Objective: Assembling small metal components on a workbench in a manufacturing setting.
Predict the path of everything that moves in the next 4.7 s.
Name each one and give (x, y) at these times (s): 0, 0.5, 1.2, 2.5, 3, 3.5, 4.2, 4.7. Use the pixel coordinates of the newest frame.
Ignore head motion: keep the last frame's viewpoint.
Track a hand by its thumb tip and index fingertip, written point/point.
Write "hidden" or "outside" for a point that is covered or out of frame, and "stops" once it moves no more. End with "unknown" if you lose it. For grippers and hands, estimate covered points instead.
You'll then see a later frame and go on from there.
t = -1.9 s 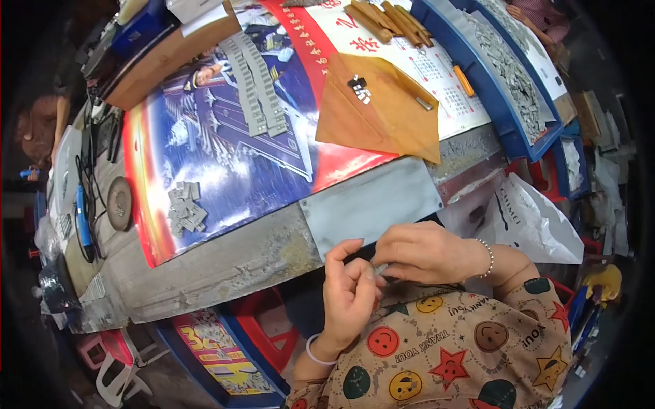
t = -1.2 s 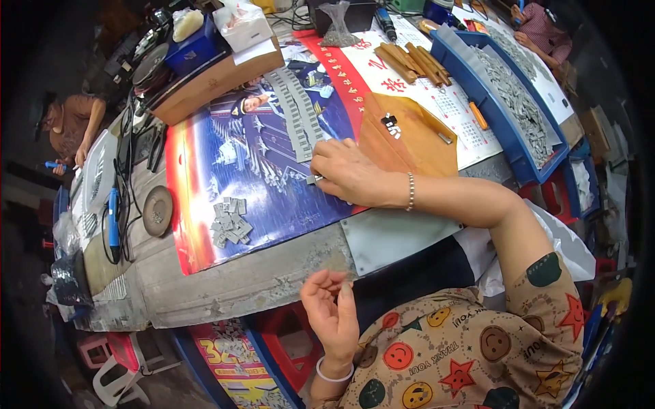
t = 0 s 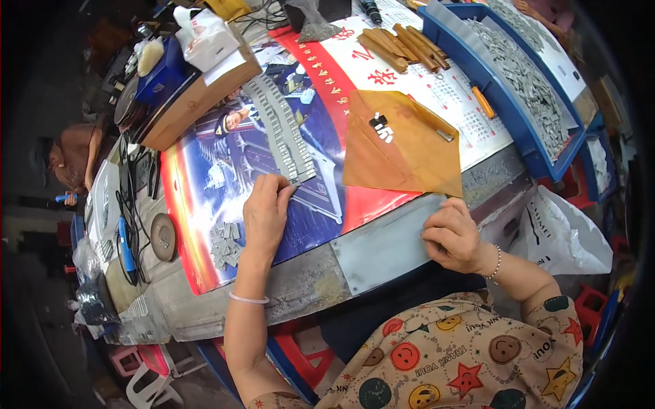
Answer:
small gray metal shell: hidden hidden hidden (375, 320) (381, 318) (393, 313) (402, 301) (405, 297)
left hand: (292, 189)/(286, 186) (263, 272)/(257, 265) (243, 256)/(238, 244) (365, 326)/(374, 304) (379, 318)/(379, 310) (384, 313)/(387, 301) (392, 302)/(396, 289) (396, 299)/(397, 282)
right hand: (431, 238)/(430, 235) (442, 286)/(442, 289) (449, 255)/(458, 225) (448, 254)/(451, 230) (452, 252)/(453, 229) (448, 248)/(449, 225) (456, 256)/(457, 231) (436, 309)/(435, 294)

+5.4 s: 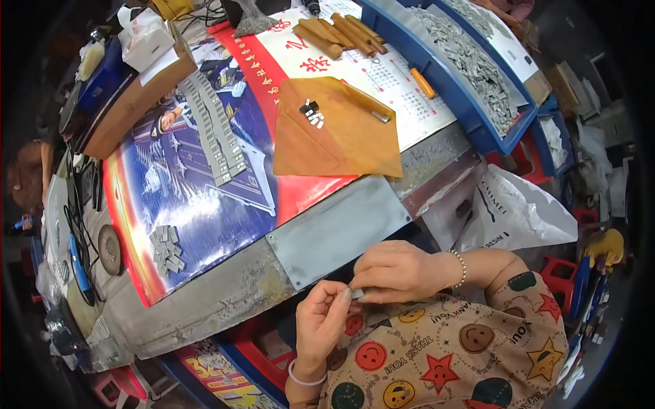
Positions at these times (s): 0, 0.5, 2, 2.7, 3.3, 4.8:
small gray metal shell: (355, 293) (347, 293) (359, 289) (348, 290) (351, 290) (318, 289)
tiny black and silver insert: hidden (320, 125) (352, 275) (340, 271) (345, 275) hidden
left hand: (347, 293)/(351, 290) (339, 297)/(341, 289) (346, 283)/(350, 272) (333, 280)/(335, 275) (338, 281)/(342, 274) (311, 275)/(310, 271)
right hand: (368, 300)/(362, 284) (326, 127)/(332, 119) (377, 281)/(368, 275) (355, 269)/(347, 263) (349, 271)/(351, 270) (333, 282)/(337, 269)

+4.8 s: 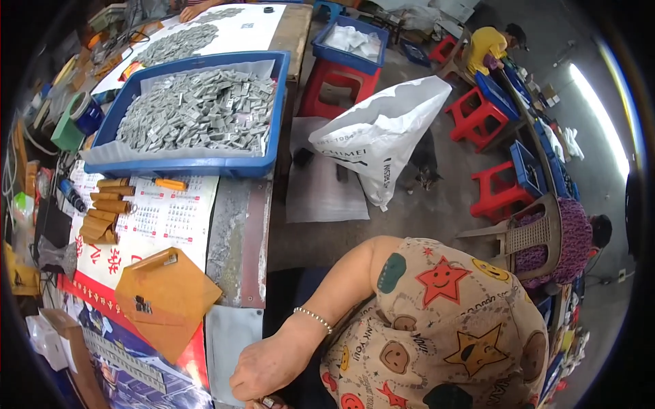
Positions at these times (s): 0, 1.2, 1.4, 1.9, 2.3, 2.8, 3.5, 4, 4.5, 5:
small gray metal shell: (268, 403) (257, 402) (253, 399) (255, 406) (260, 398) (269, 398) (272, 401) (254, 401) stops
tiny black and silver insert: hidden (242, 402) (242, 397) (238, 402) (243, 398) (252, 400) (256, 399) (252, 399) hidden hidden
left hand: (252, 401)/(252, 398) (249, 406)/(243, 401) (249, 400)/(235, 401) (240, 408)/(240, 403) (247, 402)/(245, 397) (257, 401)/(247, 394) (258, 403)/(256, 399) (257, 403)/(244, 399) (262, 401)/(251, 398) (263, 401)/(252, 401)
right hand: (264, 398)/(258, 388) (240, 395)/(236, 392) (244, 393)/(242, 391) (242, 398)/(239, 394) (238, 397)/(237, 394) (253, 399)/(242, 400) (253, 396)/(255, 392) (257, 396)/(256, 393) (255, 396)/(251, 389) (250, 401)/(244, 392)

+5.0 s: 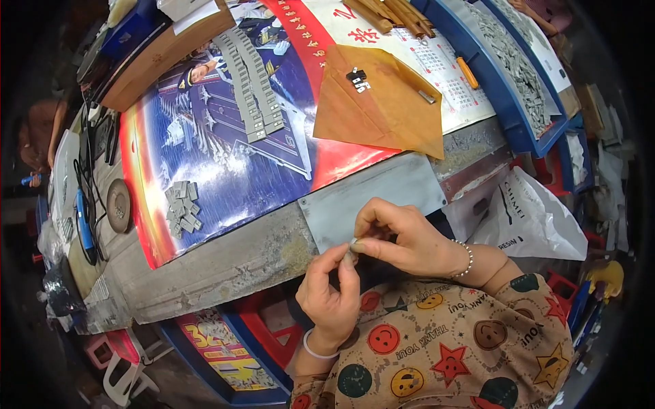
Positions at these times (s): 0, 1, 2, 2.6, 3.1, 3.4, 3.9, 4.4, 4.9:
small gray metal shell: (352, 252) (367, 261) (369, 261) (363, 260) (253, 120) (220, 61) hidden hidden hidden
left hand: (345, 257)/(339, 247) (359, 265)/(351, 251) (360, 266)/(349, 246) (356, 269)/(341, 240) (259, 253)/(240, 241) (265, 248)/(248, 240) (269, 249)/(253, 241) (265, 250)/(254, 241) (183, 80)/(182, 66)
right hand: (359, 245)/(361, 234) (372, 253)/(367, 251) (379, 260)/(367, 255) (378, 273)/(378, 262) (257, 128)/(255, 117) (229, 65)/(231, 58) (220, 49)/(222, 47) (227, 45)/(225, 46) (347, 184)/(339, 171)

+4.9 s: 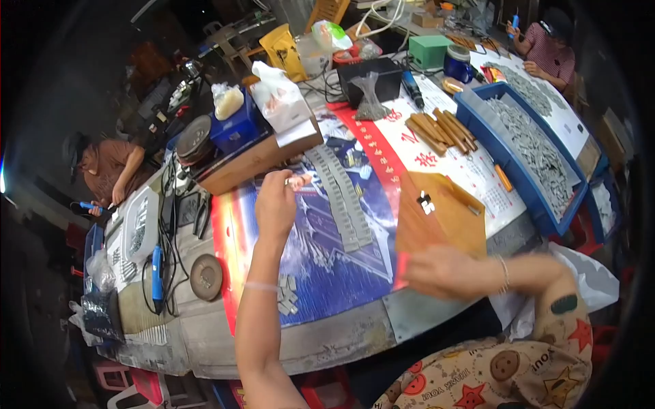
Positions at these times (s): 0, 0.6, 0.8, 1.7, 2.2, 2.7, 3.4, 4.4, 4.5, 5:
small gray metal shell: hidden hidden hidden hidden (355, 302) (356, 302) (369, 361) (391, 306) (393, 309) (370, 334)
tiny black and silver insert: hidden hidden hidden hidden hidden hidden (362, 292) (388, 293) (390, 296) (367, 324)
left hand: (290, 187)/(289, 175) (294, 170)/(294, 168) (294, 171)/(293, 166) (325, 245)/(327, 236) (343, 303)/(341, 295) (352, 306)/(349, 300) (365, 364)/(362, 355) (381, 302)/(382, 296) (384, 304)/(385, 300) (362, 328)/(364, 328)
right hand: (420, 284)/(415, 275) (453, 301)/(449, 293) (454, 303)/(449, 293) (452, 295)/(450, 290) (450, 292)/(449, 287) (449, 289)/(449, 285) (371, 298)/(371, 292) (392, 291)/(392, 291) (396, 295)/(397, 295) (369, 319)/(376, 321)

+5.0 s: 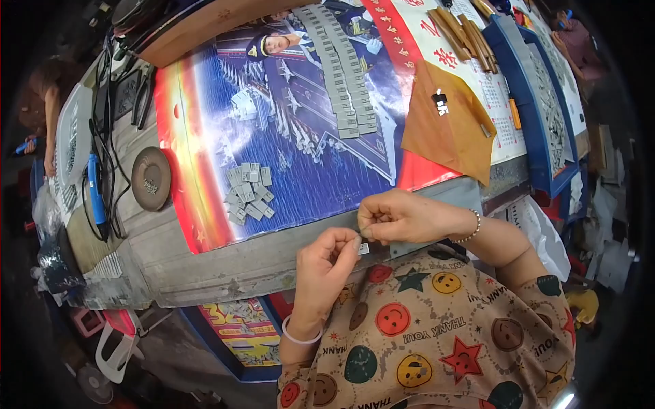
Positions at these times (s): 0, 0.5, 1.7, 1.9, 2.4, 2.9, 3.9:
small gray metal shell: (363, 248) (372, 264) (379, 271) (382, 266) (385, 266) (383, 266) (384, 272)
tiny black and silver insert: (361, 236) (371, 251) (384, 265) (391, 263) hidden hidden hidden
left hand: (354, 241)/(355, 240) (364, 254)/(365, 253) (369, 267)/(370, 256) (370, 267)/(365, 250) (378, 270)/(367, 253) (375, 272)/(358, 254) (377, 275)/(361, 260)
right hand: (367, 233)/(373, 234) (374, 241)/(376, 250) (392, 268)/(391, 267) (398, 267)/(398, 265) (397, 266)/(400, 260) (398, 268)/(399, 260) (391, 267)/(390, 258)

